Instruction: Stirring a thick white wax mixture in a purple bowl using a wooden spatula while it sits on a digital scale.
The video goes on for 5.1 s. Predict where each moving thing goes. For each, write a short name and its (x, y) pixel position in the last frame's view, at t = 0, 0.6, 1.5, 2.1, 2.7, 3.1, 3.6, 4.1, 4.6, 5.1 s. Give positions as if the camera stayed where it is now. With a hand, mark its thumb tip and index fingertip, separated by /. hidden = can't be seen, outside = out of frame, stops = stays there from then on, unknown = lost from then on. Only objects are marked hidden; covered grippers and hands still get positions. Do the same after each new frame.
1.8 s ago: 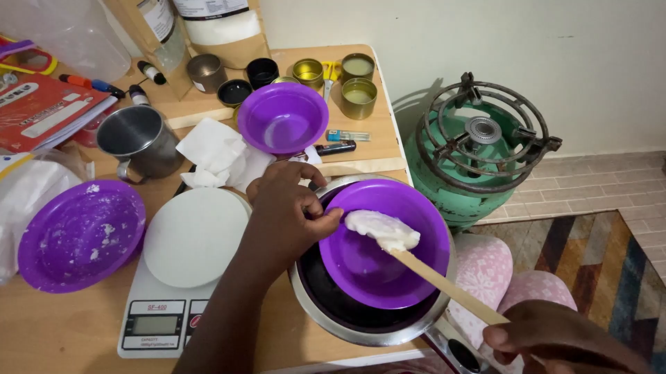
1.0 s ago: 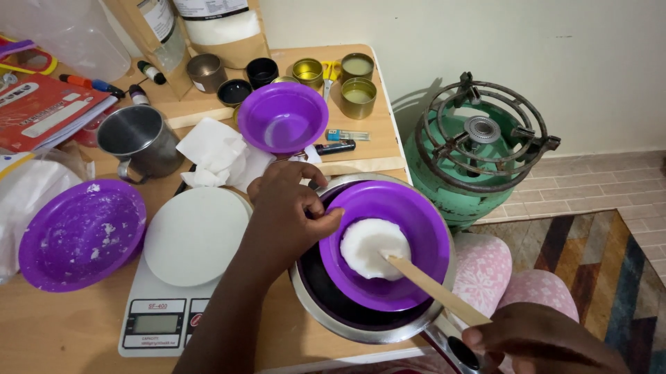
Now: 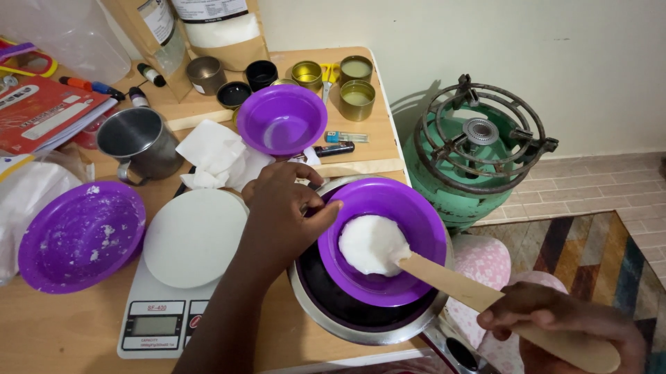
wooden spatula: (499, 308) (486, 266) (473, 262) (468, 264) (468, 266) (503, 271) (486, 249) (507, 254) (527, 268) (529, 272)
purple plastic bowl: (382, 242) (382, 242) (384, 248) (383, 249) (384, 249) (384, 250) (383, 252) (384, 260) stops
white wax lump: (373, 245) (369, 245) (370, 247) (368, 248) (370, 248) (370, 250) (368, 256) (367, 260) (372, 263) (373, 263)
left hand: (339, 206)/(320, 222) (336, 211)/(312, 225) (346, 217)/(316, 232) (346, 216)/(315, 233) (347, 217)/(315, 234) (346, 216)/(315, 233) (347, 221)/(313, 233) (349, 225)/(314, 237) stops
right hand: (579, 338)/(533, 314) (561, 292)/(518, 224) (541, 289)/(510, 233) (524, 294)/(499, 238) (526, 297)/(502, 242) (576, 282)/(561, 222) (550, 261)/(542, 196) (603, 245)/(572, 210) (634, 283)/(590, 234) (646, 294)/(607, 241)

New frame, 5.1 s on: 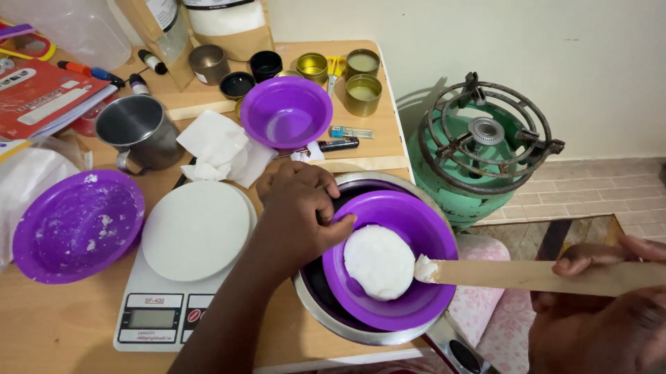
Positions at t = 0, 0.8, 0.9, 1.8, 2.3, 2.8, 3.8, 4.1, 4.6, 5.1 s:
wooden spatula: (541, 276) (542, 279) (543, 272) (519, 245) (536, 258) (537, 263) (523, 277) (523, 281) (503, 276) (502, 273)
white wax lump: (379, 262) (380, 260) (382, 260) (372, 264) (377, 265) (373, 263) (362, 263) (366, 261) (373, 262) (382, 259)
right hand: outside/(623, 246) (656, 316)/(625, 246) (652, 310)/(615, 237) (626, 234)/(587, 206) (664, 262)/(615, 219) outside/(631, 228) (654, 316)/(616, 242) (655, 316)/(617, 246) (611, 296)/(572, 244) (595, 295)/(557, 235)

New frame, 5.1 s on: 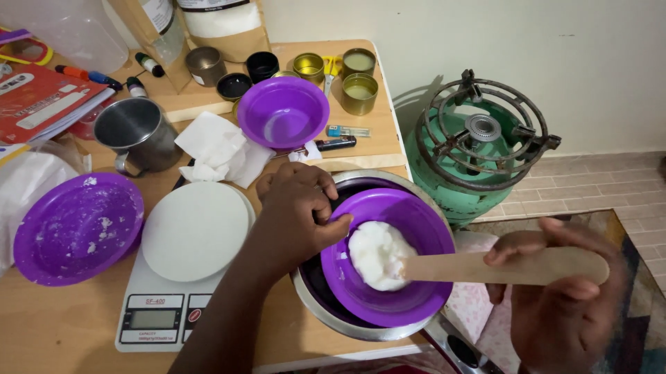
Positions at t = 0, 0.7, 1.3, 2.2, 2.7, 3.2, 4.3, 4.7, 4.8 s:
wooden spatula: (497, 267) (483, 272) (480, 273) (474, 277) (475, 273) (503, 271) (497, 260) (500, 258) (504, 258)
right hand: (588, 286)/(551, 229) (551, 306)/(540, 258) (547, 300)/(530, 257) (531, 305)/(525, 267) (537, 301)/(528, 235) (586, 313)/(572, 269) (570, 278)/(526, 247) (575, 262)/(531, 240) (579, 265)/(535, 242)

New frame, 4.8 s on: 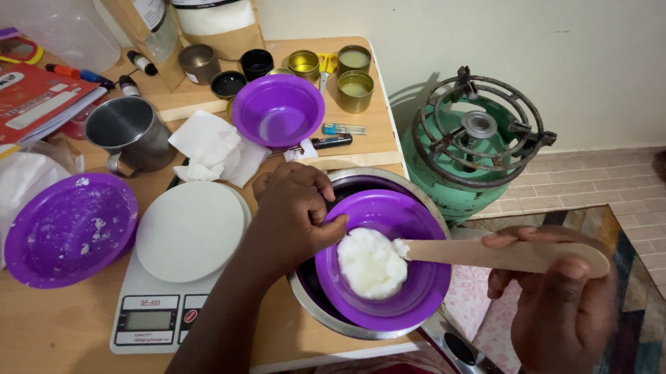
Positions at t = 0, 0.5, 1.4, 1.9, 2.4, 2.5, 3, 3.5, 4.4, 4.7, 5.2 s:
wooden spatula: (499, 256) (483, 258) (514, 263) (494, 305) (505, 295) (515, 289) (497, 270) (500, 264) (502, 278) (508, 288) (486, 286)
right hand: (574, 262)/(531, 239) (552, 284)/(505, 252) (603, 282)/(564, 253) (577, 327)/(512, 294) (563, 342)/(527, 296) (590, 347)/(535, 294) (565, 288)/(515, 264) (568, 277)/(530, 252) (580, 297)/(550, 271) (595, 315)/(567, 281) (553, 302)/(516, 279)

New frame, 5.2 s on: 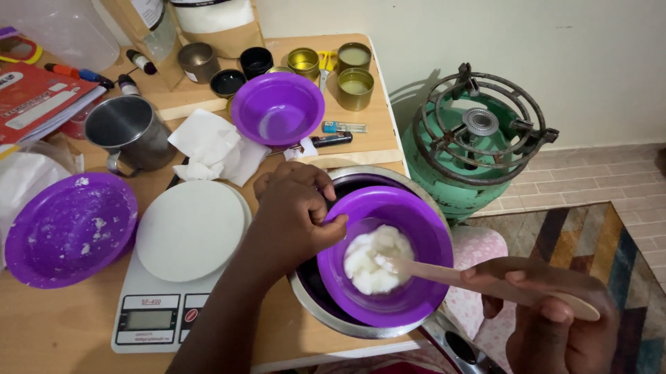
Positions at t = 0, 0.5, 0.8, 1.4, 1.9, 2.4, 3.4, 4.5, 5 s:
wooden spatula: (487, 285) (496, 288) (501, 293) (475, 263) (478, 269) (469, 276) (478, 284) (469, 279) (451, 285)
right hand: (555, 301)/(518, 278) (566, 299)/(526, 281) (577, 305)/(536, 285) (555, 282)/(523, 257) (547, 287)/(515, 262) (528, 290)/(490, 271) (550, 305)/(513, 284) (539, 304)/(508, 282) (517, 312)/(473, 297)

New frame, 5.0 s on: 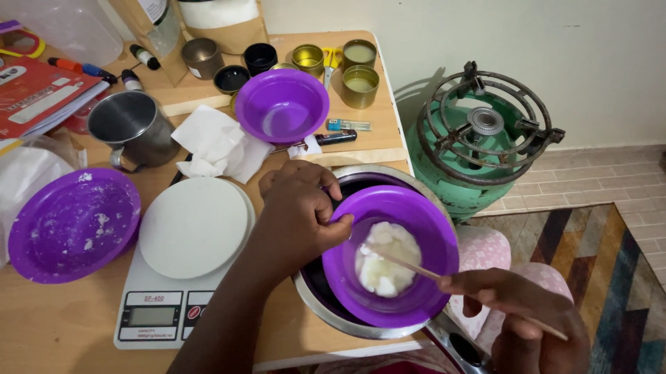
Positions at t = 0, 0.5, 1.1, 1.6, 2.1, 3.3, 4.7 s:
wooden spatula: (458, 288) (510, 307) (469, 291) (472, 280) (490, 298) (475, 298) (500, 269)
white wax lump: (387, 259) (389, 257) (379, 248) (382, 251) (382, 261) (384, 246) (380, 259)
right hand: (526, 317)/(480, 300) (600, 368)/(547, 315) (551, 316)/(499, 300) (539, 312)/(491, 289) (559, 316)/(513, 309) (544, 320)/(499, 295) (567, 286)/(535, 266)

